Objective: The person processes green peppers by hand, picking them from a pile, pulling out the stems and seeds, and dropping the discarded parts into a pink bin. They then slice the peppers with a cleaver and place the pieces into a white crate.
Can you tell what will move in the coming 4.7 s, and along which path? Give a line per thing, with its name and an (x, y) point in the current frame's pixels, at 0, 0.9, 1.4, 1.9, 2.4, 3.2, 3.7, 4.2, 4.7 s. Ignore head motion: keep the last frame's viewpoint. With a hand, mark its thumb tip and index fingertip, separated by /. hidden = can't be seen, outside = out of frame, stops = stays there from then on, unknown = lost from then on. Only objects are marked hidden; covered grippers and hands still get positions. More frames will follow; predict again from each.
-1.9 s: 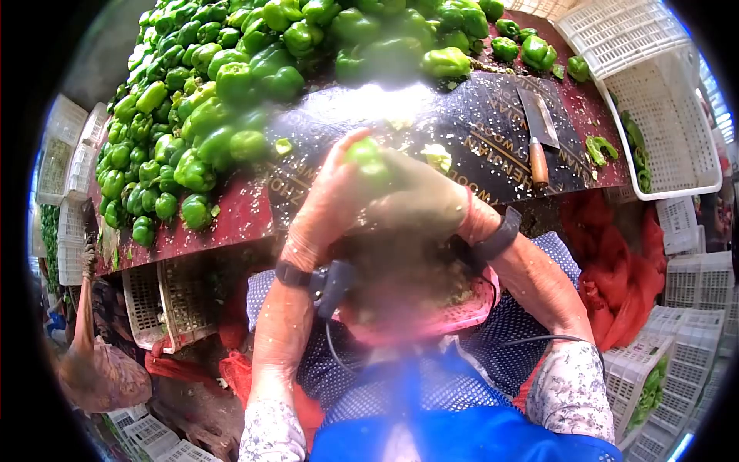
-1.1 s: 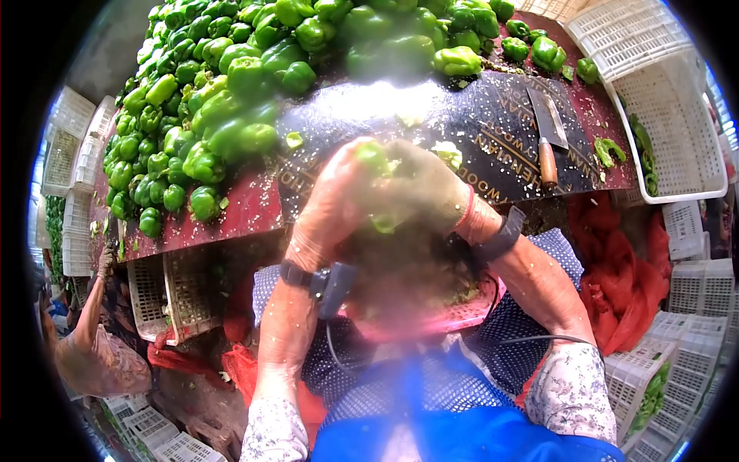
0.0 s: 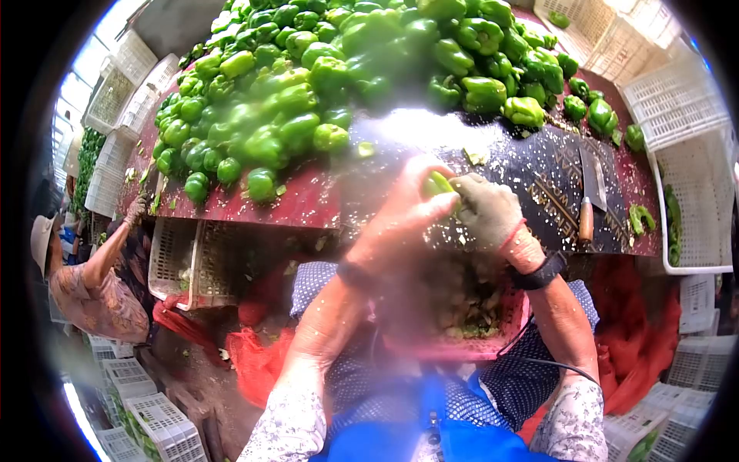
green pepper piece: (440, 188) (393, 200) (402, 221) (420, 236) (423, 254) (419, 237) (425, 244) (428, 233) (432, 223)
light green bell pepper: (523, 112) (517, 105) (465, 153) (456, 186) (461, 211) (477, 189) (481, 195) (494, 183) (491, 185)
left hand: (449, 194)/(444, 170) (408, 166)/(397, 167) (428, 182)/(426, 152) (445, 192)/(450, 181) (455, 215)/(462, 207) (440, 186)/(450, 182) (448, 200)/(458, 188) (449, 202)/(453, 190) (457, 178)/(454, 159)
right hand: (454, 201)/(453, 189) (519, 124)/(528, 110) (497, 151)/(472, 135) (460, 187)/(454, 165) (469, 212)/(464, 163) (492, 178)/(482, 159) (488, 183)/(475, 169) (471, 186)/(473, 169) (474, 214)/(464, 188)

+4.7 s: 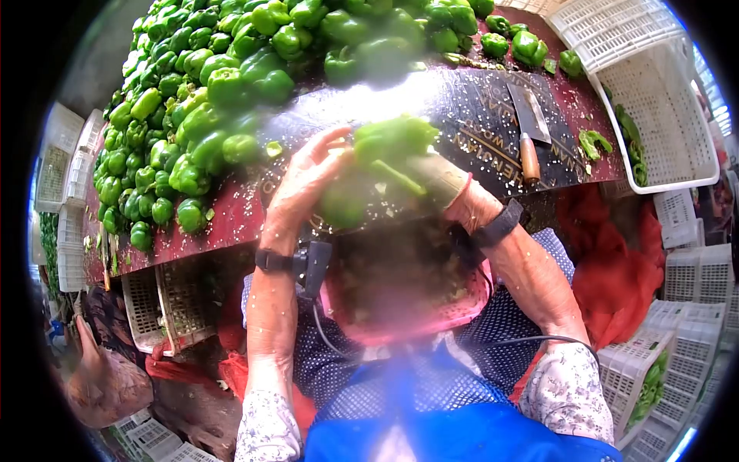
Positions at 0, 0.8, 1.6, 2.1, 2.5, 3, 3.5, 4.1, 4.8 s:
light green bell pepper: (390, 150) (346, 216) (377, 203) (340, 170) (362, 182) (337, 200) (329, 176) (360, 185) (399, 176)
left hand: (352, 154)/(351, 133) (303, 177)/(336, 169) (371, 201)/(373, 166) (329, 181)/(321, 135) (360, 193)/(349, 142) (294, 158)/(325, 158) (318, 170)/(328, 153) (355, 176)/(359, 159) (322, 150)/(328, 148)
right hand: (385, 185)/(368, 161) (378, 211)/(363, 195) (365, 165)/(361, 166) (369, 180)/(357, 163) (373, 173)/(383, 161) (368, 198)/(360, 180) (399, 152)/(405, 143) (362, 182)/(361, 171) (398, 160)/(379, 139)

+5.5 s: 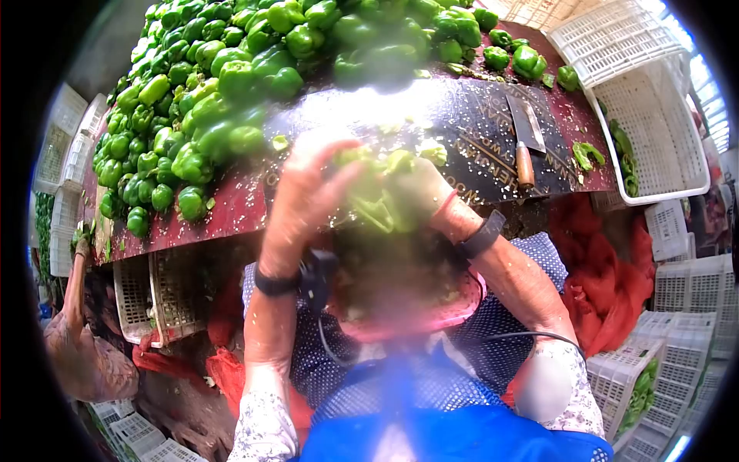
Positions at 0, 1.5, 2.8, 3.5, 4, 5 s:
light green bell pepper: (381, 187) (639, 412) hidden hidden hidden hidden
large green bell pepper: (395, 64) (395, 64) (395, 64) (395, 65) (410, 88) (386, 54)
pale pepper core scraps: (433, 152) (433, 152) (433, 152) (433, 152) (362, 219) (355, 239)
left hand: (361, 164)/(354, 142) (393, 170)/(402, 144) (365, 145)/(369, 135) (353, 150)/(357, 137) (310, 143)/(312, 129) (306, 130)/(307, 116)
right hand: (374, 186)/(376, 182) (644, 415)/(641, 414) (545, 48)/(541, 36) (402, 81)/(407, 60) (357, 207)/(353, 169) (388, 61)/(391, 45)

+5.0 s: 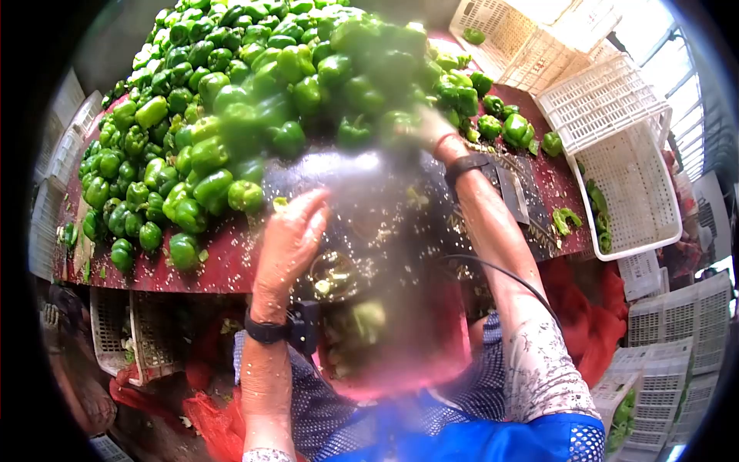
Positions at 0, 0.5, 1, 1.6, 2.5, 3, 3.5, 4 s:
cleaver with wooden handle: (513, 196) (513, 196) (513, 196) (494, 203) (373, 225) (403, 217) (420, 236) (431, 222)
large green bell pepper: (398, 129) (393, 125) (391, 190) (379, 257) (393, 225) (382, 248) (390, 246) (426, 232)
left hand: (323, 209)/(323, 193) (361, 165)/(359, 142) (366, 172)/(360, 167) (347, 268)/(322, 225) (357, 233)/(336, 191) (338, 254)/(314, 215) (329, 238)/(319, 201) (368, 229)/(347, 189)
right hand: (397, 134)/(401, 116) (391, 128)/(402, 108) (441, 167)/(442, 154) (499, 213)/(496, 201) (418, 298)/(410, 266) (416, 243)/(407, 222) (436, 271)/(426, 243) (457, 267)/(442, 241)

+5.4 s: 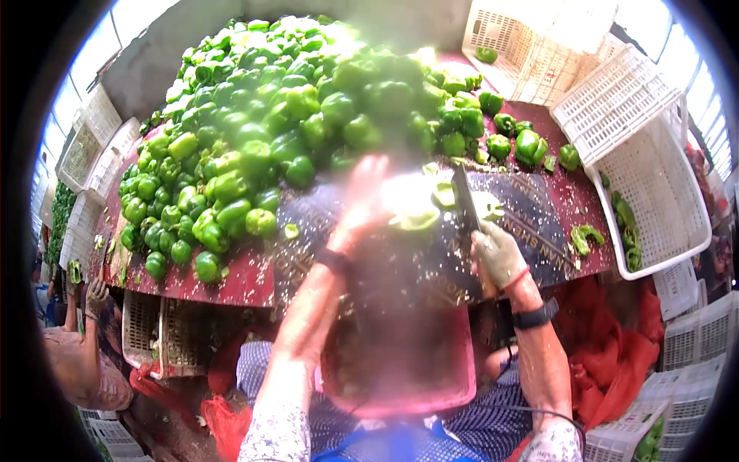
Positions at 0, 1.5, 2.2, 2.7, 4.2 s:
cleaver with wooden handle: (465, 206) (399, 240) (394, 228) (424, 207) (378, 222)
dark green bell pepper: (344, 161) (362, 242) (342, 251) (389, 199) (389, 199)
green bell pepper: hidden hidden hidden (376, 130) (353, 249)
left hand: (398, 198)/(382, 160) (367, 250)/(362, 236) (346, 234)/(338, 218) (383, 137)/(362, 112) (335, 208)/(316, 179)
right hand: (473, 235)/(466, 227) (426, 277)/(416, 251) (413, 253)/(411, 251) (443, 240)/(438, 229) (392, 257)/(392, 249)

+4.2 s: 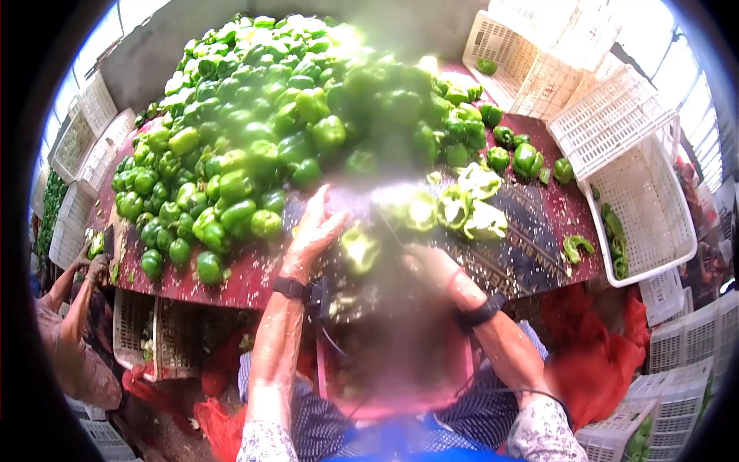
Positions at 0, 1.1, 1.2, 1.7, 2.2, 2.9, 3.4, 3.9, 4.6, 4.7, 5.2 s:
cleaver with wooden handle: (390, 229) (406, 243) (409, 247) (455, 235) (474, 173) (416, 190) (429, 192) (416, 280) (414, 225) (401, 238) (368, 250)
green bell pepper: (359, 247) (359, 247) (359, 247) (359, 247) (359, 247) (364, 251) (393, 226) stops
green bell pepper: hidden (441, 144) (447, 147) (425, 188) (434, 220) (412, 201) (395, 184) stops
small light green bell pepper: (328, 133) (328, 133) (328, 133) (328, 133) (328, 133) (328, 133) (328, 133) (334, 132) (359, 225) (360, 236) (350, 237)
left hand: (348, 213)/(328, 184) (437, 149)/(423, 133) (440, 168)/(429, 143) (408, 175)/(391, 178) (372, 205)/(366, 200) (370, 254)/(360, 234) (378, 226)/(375, 222) (337, 150)/(325, 117) (363, 248)/(351, 196) (364, 260)/(347, 212) (336, 260)/(321, 226)
right hand: (404, 263)/(402, 255) (424, 275)/(417, 265) (427, 280)/(418, 271) (477, 273)/(464, 267) (476, 241)/(472, 209) (433, 233)/(436, 227) (437, 225)/(439, 226) (461, 294)/(450, 285) (449, 262)/(438, 262) (433, 269)/(425, 267) (390, 273)/(390, 263)

